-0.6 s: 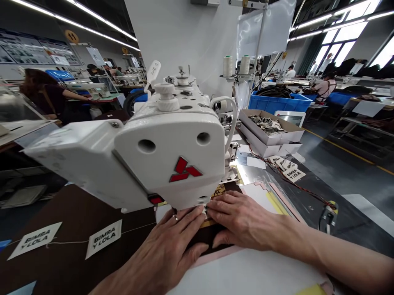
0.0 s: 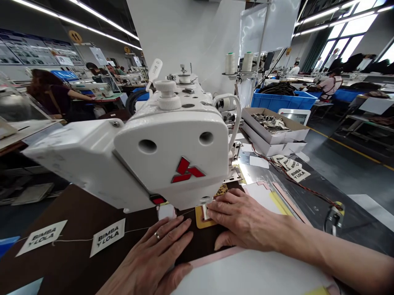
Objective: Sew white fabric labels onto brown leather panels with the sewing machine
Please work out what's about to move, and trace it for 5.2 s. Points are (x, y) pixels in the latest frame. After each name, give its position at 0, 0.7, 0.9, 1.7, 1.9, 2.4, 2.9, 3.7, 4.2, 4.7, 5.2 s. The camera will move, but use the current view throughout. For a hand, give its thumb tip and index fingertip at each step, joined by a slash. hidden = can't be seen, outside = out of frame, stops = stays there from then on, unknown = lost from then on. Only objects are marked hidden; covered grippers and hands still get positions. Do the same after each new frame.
brown leather panel: (203, 239) (203, 239) (203, 239) (197, 232) (198, 234) (204, 243) (217, 250) (217, 238) (213, 245) (208, 248) (211, 242)
white BIMBA Y LOLA label: (206, 212) (206, 213) (207, 214) (206, 204) (207, 204) (208, 203) (200, 213) (201, 213) (199, 212) (200, 212) (196, 213)
left hand: (185, 262)/(194, 235) (184, 260)/(193, 236) (184, 260)/(193, 237) (173, 248)/(183, 234) (175, 249)/(185, 235) (173, 255)/(183, 241) (194, 255)/(202, 220) (191, 244)/(203, 217) (190, 242)/(202, 218) (189, 237)/(202, 218) (188, 236)/(204, 217)
right hand: (213, 252)/(208, 220) (213, 252)/(206, 218) (213, 252)/(206, 218) (210, 225)/(208, 207) (210, 227)/(206, 205) (225, 241)/(216, 208) (221, 279)/(208, 227) (219, 275)/(206, 224) (212, 283)/(200, 228) (212, 281)/(200, 231) (227, 286)/(211, 232)

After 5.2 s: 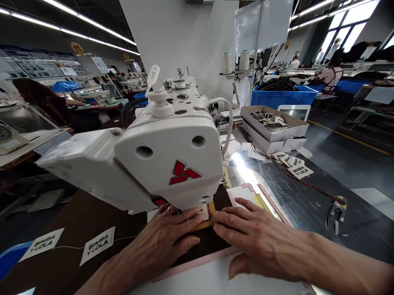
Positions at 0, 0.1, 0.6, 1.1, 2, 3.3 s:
brown leather panel: (209, 240) (213, 238) (214, 237) (215, 232) (198, 228) (209, 234)
white BIMBA Y LOLA label: (199, 213) (200, 214) (198, 214) (198, 211) (195, 206) (195, 206)
left hand: (192, 236)/(206, 216) (193, 236)/(205, 217) (192, 236)/(206, 218) (193, 232)/(206, 213) (157, 243)/(165, 218) (178, 228)/(174, 239)
right hand: (229, 282)/(213, 232) (238, 273)/(225, 231) (238, 264)/(229, 230) (240, 257)/(231, 225) (245, 238)/(238, 224) (237, 231)/(237, 233)

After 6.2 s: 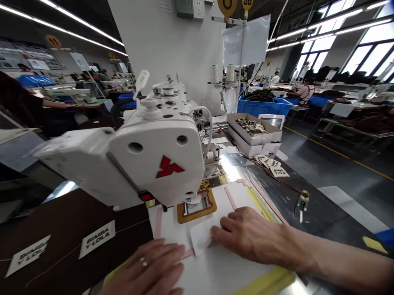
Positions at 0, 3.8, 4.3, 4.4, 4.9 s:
brown leather panel: hidden (384, 248) (234, 279) (173, 279) (205, 279)
white backing paper piece: (202, 236) hidden (197, 202) stops
right hand: (225, 235)/(222, 239) outside outside/(226, 283) outside (230, 255)/(232, 253)

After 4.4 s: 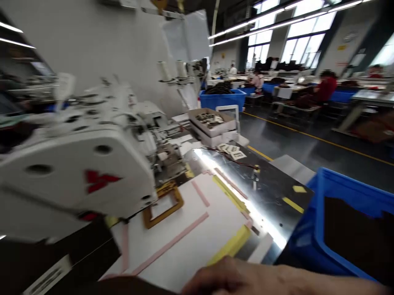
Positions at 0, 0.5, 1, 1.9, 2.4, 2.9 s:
brown leather panel: (126, 288) (171, 273) (178, 255) (182, 236) (168, 246) (167, 231)
right hand: outside (190, 242)/(196, 239) (199, 220)/(208, 221) (187, 179)/(190, 182) (195, 232)/(186, 214) (192, 215)/(185, 205)

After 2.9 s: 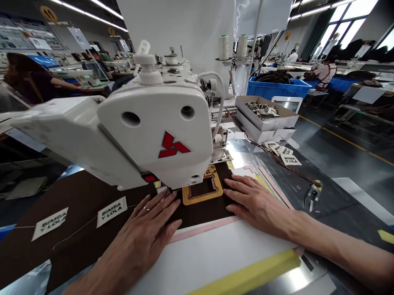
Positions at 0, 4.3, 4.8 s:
brown leather panel: (203, 211) (213, 209) (213, 209)
right hand: (230, 206)/(222, 192) (251, 217)/(245, 206) (294, 153)/(298, 155)

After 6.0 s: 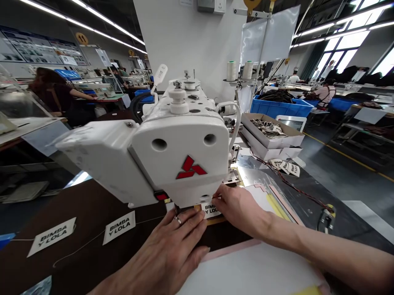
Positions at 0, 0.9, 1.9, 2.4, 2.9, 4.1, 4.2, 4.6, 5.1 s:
brown leather panel: (223, 235) (223, 235) (223, 235) (223, 235) (223, 235) (197, 226) (199, 226) (186, 248) (188, 246)
white BIMBA Y LOLA label: (212, 210) (212, 208) (204, 213) (204, 212) (205, 213) (208, 201) (210, 200) (192, 215) (191, 216)
left hand: (201, 247)/(209, 222) (205, 244)/(206, 215) (179, 259)/(188, 229) (177, 257)/(185, 229) (176, 255)/(185, 229) (169, 258)/(177, 228) (167, 263)/(175, 230) outside/(146, 258) (173, 234)/(184, 219)
right hand: (218, 199)/(216, 199) (221, 233)/(222, 218) (213, 251)/(205, 219) (212, 250)/(204, 218) (213, 249)/(203, 217) (219, 228)/(212, 207) (224, 235)/(216, 209) (221, 271)/(208, 225) (207, 270)/(199, 226)

